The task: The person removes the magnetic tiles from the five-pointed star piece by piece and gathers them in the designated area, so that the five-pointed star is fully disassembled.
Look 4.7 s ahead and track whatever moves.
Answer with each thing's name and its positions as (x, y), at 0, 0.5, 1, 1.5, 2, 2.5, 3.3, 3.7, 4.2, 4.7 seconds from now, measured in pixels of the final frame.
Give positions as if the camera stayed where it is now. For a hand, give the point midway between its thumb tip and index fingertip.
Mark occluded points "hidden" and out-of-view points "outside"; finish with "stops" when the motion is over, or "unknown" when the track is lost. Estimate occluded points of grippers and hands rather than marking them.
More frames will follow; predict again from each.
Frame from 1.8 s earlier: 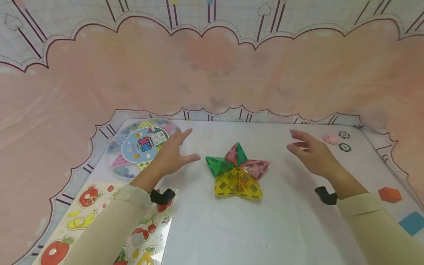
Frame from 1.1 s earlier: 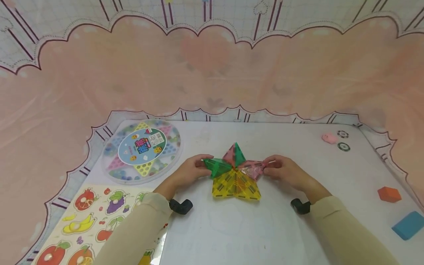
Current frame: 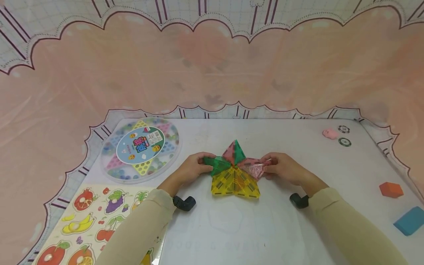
pink triangular tile: (254, 170) (285, 166) (317, 160) (319, 153) stops
right hand: (256, 166) (288, 157) (314, 150) (314, 147) (271, 155) (241, 163) (240, 162) (239, 162) (241, 164) (245, 162)

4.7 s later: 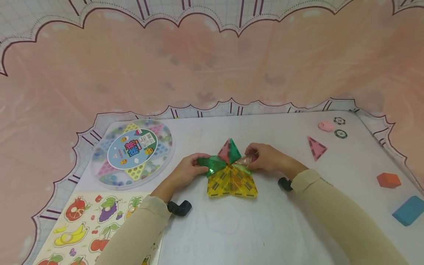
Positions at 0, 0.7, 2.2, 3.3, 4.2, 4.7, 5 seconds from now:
pink triangular tile: (244, 160) (264, 151) (289, 153) (297, 149) (301, 149) stops
right hand: (241, 161) (258, 152) (283, 149) (290, 146) (291, 138) (242, 149) (225, 149)

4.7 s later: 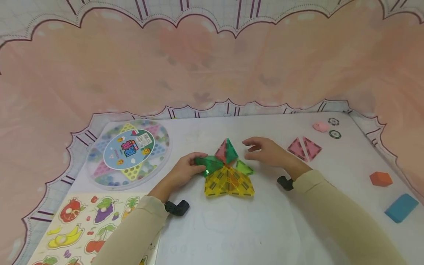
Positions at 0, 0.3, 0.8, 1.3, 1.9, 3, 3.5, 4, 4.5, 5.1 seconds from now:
dark green triangular tile: (231, 152) (230, 151) (231, 152) (232, 154) (235, 157) (273, 144) (316, 165) (330, 172) (332, 168) hidden
pink triangular tile: (221, 152) (221, 152) (221, 152) (224, 155) (234, 161) stops
right hand: (239, 149) (222, 149) (223, 150) (225, 151) (225, 151) (266, 135) (307, 153) (318, 166) (321, 165) (301, 156)

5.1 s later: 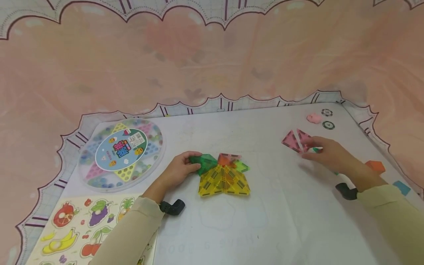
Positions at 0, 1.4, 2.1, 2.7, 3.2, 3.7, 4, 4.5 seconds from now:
pink triangular tile: (228, 159) (224, 158) (229, 158) (229, 154) (234, 147) (266, 152) (289, 157) (318, 159)
right hand: (295, 149) (220, 154) (226, 152) (225, 150) (232, 144) (263, 146) (287, 151) (315, 154)

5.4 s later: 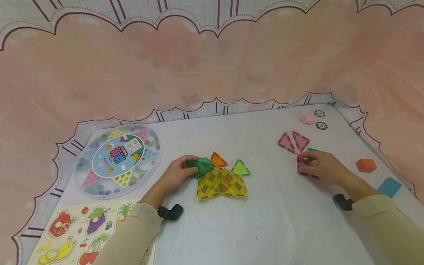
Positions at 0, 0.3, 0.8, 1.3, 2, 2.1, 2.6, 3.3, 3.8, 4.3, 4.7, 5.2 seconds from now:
magnetic tile star: (218, 180) (218, 180) (218, 180) (218, 180) (214, 182) (214, 182) (214, 182) (213, 183) (211, 184) stops
pink triangular tile: (304, 166) (304, 167) (311, 167) (312, 168) stops
yellow triangular tile: (237, 180) (237, 180) (237, 180) (237, 180) (233, 178) (234, 178) (233, 177) (232, 176) (236, 175) (267, 170) (290, 171) (289, 164)
left hand: (195, 164) (195, 164) (195, 164) (194, 164) (189, 170) stops
right hand: (293, 163) (292, 165) (299, 167) (276, 155) (234, 175) (231, 174) (226, 173) (229, 176) (231, 178) (265, 170) (289, 169) (288, 161)

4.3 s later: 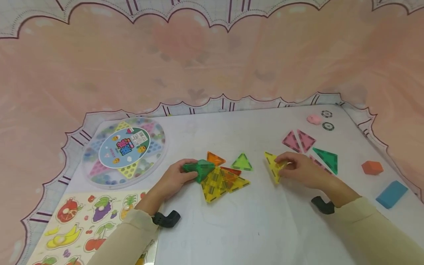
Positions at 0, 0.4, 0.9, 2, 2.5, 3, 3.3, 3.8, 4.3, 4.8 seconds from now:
yellow triangular tile: (274, 167) (297, 169) (296, 161) (294, 158) stops
yellow triangular tile: (237, 183) (237, 183) (237, 183) (237, 183) (232, 182) (242, 186) (264, 178) (282, 170) (284, 169) (283, 166)
right hand: (271, 168) (294, 168) (294, 160) (247, 180) (232, 184) (239, 184) (262, 178) (281, 171) (282, 170) (282, 165)

